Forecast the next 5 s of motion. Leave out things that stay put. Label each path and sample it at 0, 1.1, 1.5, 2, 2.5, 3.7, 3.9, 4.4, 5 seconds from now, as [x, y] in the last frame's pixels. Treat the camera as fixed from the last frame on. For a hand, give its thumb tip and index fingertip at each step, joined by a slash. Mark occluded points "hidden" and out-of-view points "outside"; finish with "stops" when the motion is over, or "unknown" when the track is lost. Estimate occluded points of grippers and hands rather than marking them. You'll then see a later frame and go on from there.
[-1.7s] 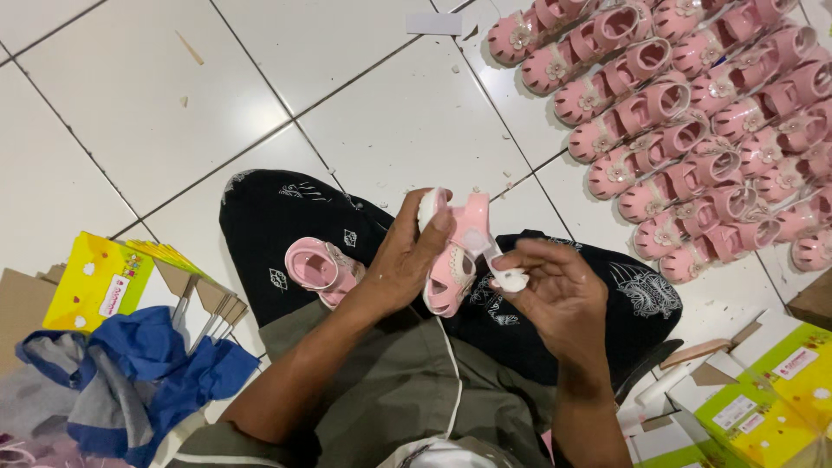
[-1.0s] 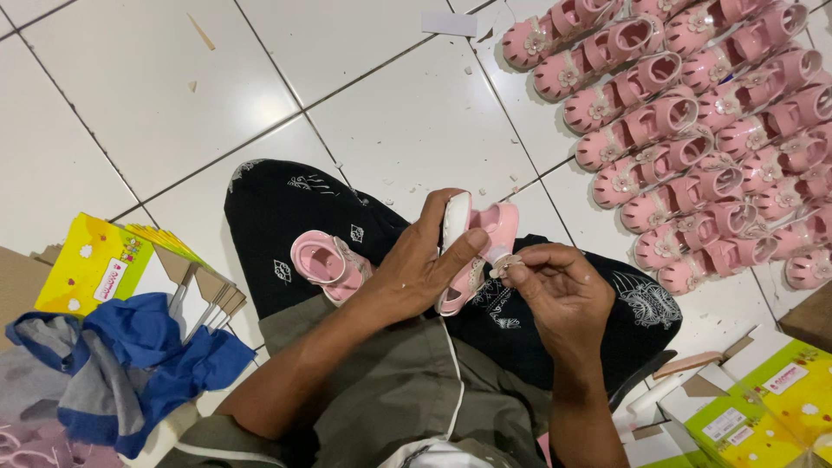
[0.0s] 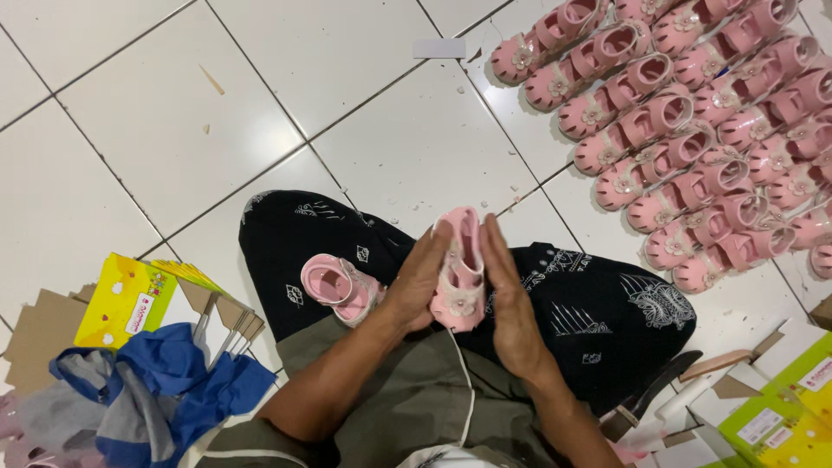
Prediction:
pink toddler sandal with flower: [460, 270] [414, 130] stops
pink toddler sandal with flower: [342, 287] [343, 285] [385, 275] [440, 268] [415, 285] [458, 282] [457, 287] [482, 273] [483, 267]
left hand: [431, 221]/[478, 231] [306, 232]/[317, 214] [347, 224]/[410, 231] [408, 211]/[450, 225] [411, 221]/[466, 236] [463, 270]/[461, 268] [461, 269]/[470, 267] [472, 265]/[475, 270] [466, 259]/[476, 258]
right hand: [504, 284]/[492, 226] [370, 299]/[369, 278] [435, 259]/[428, 228] [475, 263]/[480, 254] [492, 284]/[493, 258] [492, 269]/[475, 263] [483, 280]/[484, 275] [477, 275]/[511, 249] [509, 263]/[528, 228]

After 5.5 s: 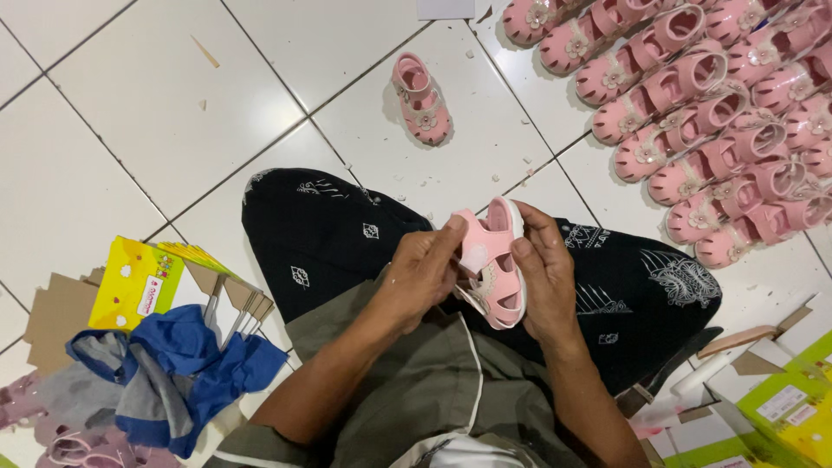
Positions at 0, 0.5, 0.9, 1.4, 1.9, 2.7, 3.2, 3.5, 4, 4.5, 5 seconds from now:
pink toddler sandal with flower: [491, 263] [496, 262] [491, 262] [502, 262] [465, 317] [434, 212] [435, 222] [444, 223] [484, 239] [491, 253] [491, 251]
left hand: [466, 225]/[477, 266] [488, 261]/[490, 252] [473, 258]/[483, 252] [408, 215]/[429, 212] [451, 254]/[466, 269] [398, 233]/[419, 194] [399, 246]/[416, 200] [416, 247]/[427, 198] [452, 253]/[464, 213] [463, 263]/[473, 223] [464, 256]/[475, 229]
right hand: [516, 240]/[512, 207] [518, 242]/[517, 207] [511, 244]/[513, 208] [547, 228]/[515, 209] [470, 282]/[456, 261] [528, 238]/[515, 223] [518, 247]/[512, 231] [527, 261]/[525, 238] [507, 297]/[525, 271] [510, 288]/[512, 279] [504, 292]/[490, 277]

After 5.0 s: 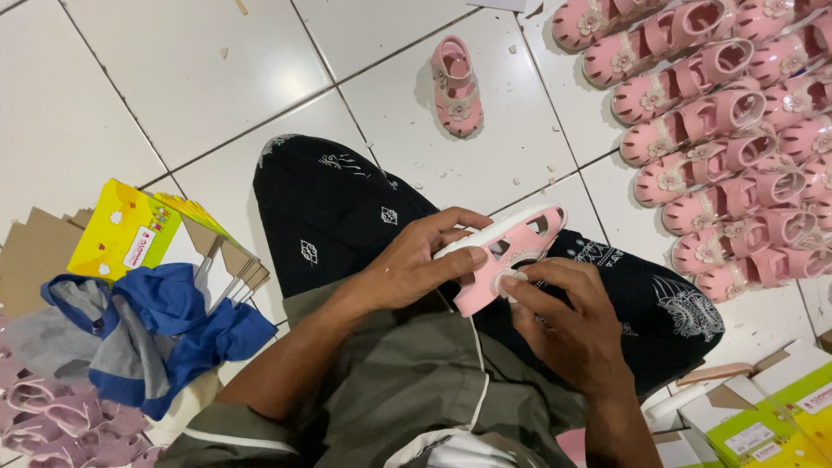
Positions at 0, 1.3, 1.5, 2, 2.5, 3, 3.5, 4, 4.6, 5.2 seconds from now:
pink toddler sandal with flower: [456, 87] [458, 55] [475, 37] [478, 58] [476, 85] [471, 15] outside outside hidden hidden
pink toddler sandal with flower: [506, 256] [501, 82] [523, 80] [536, 94] [517, 113] [508, 71] outside outside hidden hidden
pink toddler sandal with flower: [750, 272] [750, 272] [750, 272] [750, 272] [750, 272] [750, 272] [750, 272] [750, 272] [750, 272] outside
left hand: [480, 258]/[491, 231] [477, 98]/[438, 55] [470, 96]/[452, 24] [449, 90]/[463, 31] [463, 119]/[480, 64] [424, 46]/[409, 2] [447, 8]/outside [439, 23]/outside [436, 47]/[410, 6] [523, 172]/[516, 157]
right hand: [511, 298]/[503, 283] [482, 103]/[537, 60] [506, 111]/[551, 50] [539, 122]/[561, 61] [514, 141]/[535, 78] [513, 68]/[514, 53] outside outside [711, 240]/[739, 237] [781, 259]/[822, 254]

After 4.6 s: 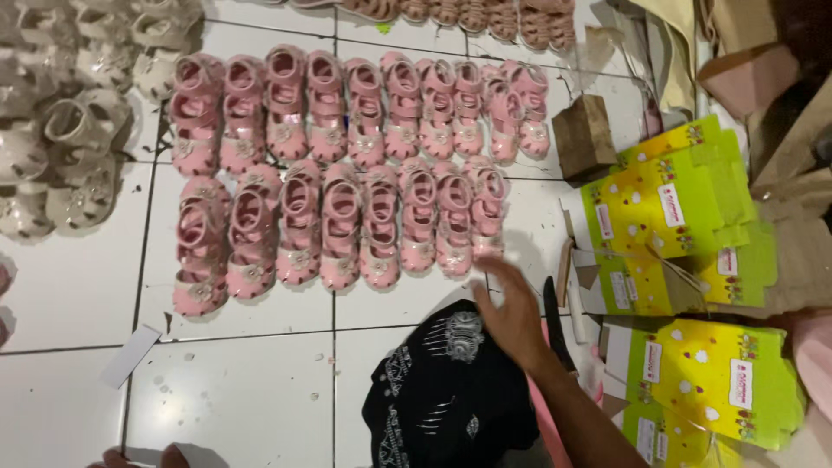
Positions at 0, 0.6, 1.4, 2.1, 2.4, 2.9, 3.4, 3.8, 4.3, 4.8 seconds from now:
pink toddler sandal with flower: [485, 179] [488, 186] outside outside outside outside outside outside outside outside
pink toddler sandal with flower: [487, 231] [515, 260] outside stops
left hand: [180, 399]/[124, 409] [335, 394]/[322, 378] outside outside outside outside outside outside outside outside
right hand: [464, 282]/[471, 259] [501, 248]/[508, 220] outside/[295, 463] [356, 460]/[346, 418] outside outside [340, 416]/[337, 427] [362, 423]/[349, 449] [359, 461]/[354, 467] outside

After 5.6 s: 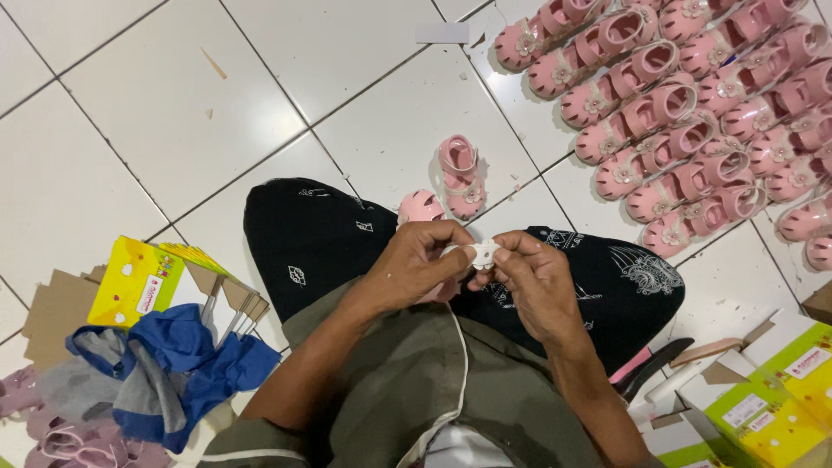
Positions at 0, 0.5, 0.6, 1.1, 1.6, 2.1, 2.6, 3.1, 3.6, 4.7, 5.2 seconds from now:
pink toddler sandal with flower: [426, 241] [492, 194] [495, 193] [505, 204] [492, 205] [483, 202] [464, 199] [456, 203] [451, 195] [482, 216] [468, 206]
left hand: [461, 244]/[463, 248] [448, 198]/[499, 199] [454, 187]/[500, 183] [485, 224]/[484, 169] [468, 224]/[469, 176] [465, 234]/[454, 177] [452, 241]/[432, 182] [442, 242]/[421, 185] [439, 236]/[415, 183] [463, 212]/[474, 180] [442, 200]/[463, 190]
right hand: [498, 251]/[483, 250] [582, 249]/[564, 253] [598, 255]/[581, 264] [527, 249]/[521, 241] [507, 257]/[497, 254] [492, 267]/[492, 263] [479, 264]/[475, 252] [472, 265]/[460, 264] [457, 255]/[451, 254] [495, 252]/[495, 236] [537, 234]/[550, 223]

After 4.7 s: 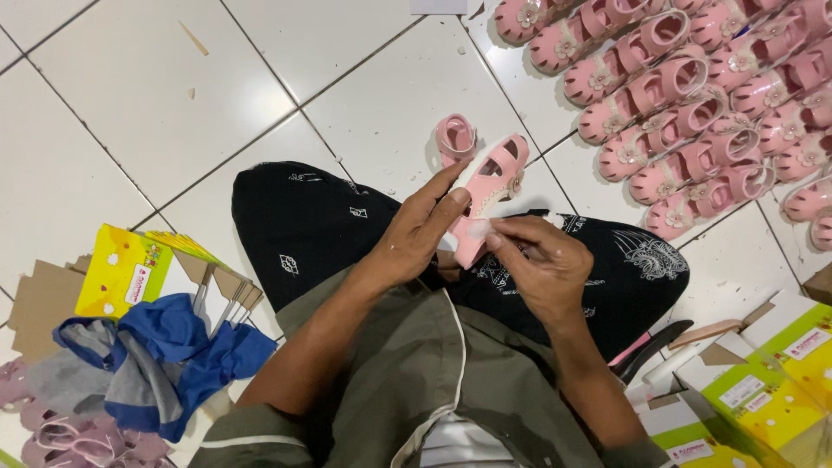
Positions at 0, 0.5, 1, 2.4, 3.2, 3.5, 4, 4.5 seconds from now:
pink toddler sandal with flower: [484, 198] [469, 188] [479, 220] [470, 258] [454, 231] [454, 221] [419, 186] [378, 105]
left hand: [464, 194]/[475, 159] [441, 181]/[463, 171] [460, 204]/[477, 183] [475, 212]/[463, 249] [426, 176]/[486, 195] [425, 174]/[475, 180] [380, 147]/[435, 150] [338, 73]/[394, 77]
right hand: [497, 236]/[497, 219] [542, 217]/[555, 205] [517, 255]/[535, 239] [491, 276]/[495, 235] [485, 206]/[484, 172] [465, 226]/[479, 197] [486, 219]/[499, 185] [459, 194]/[479, 160]

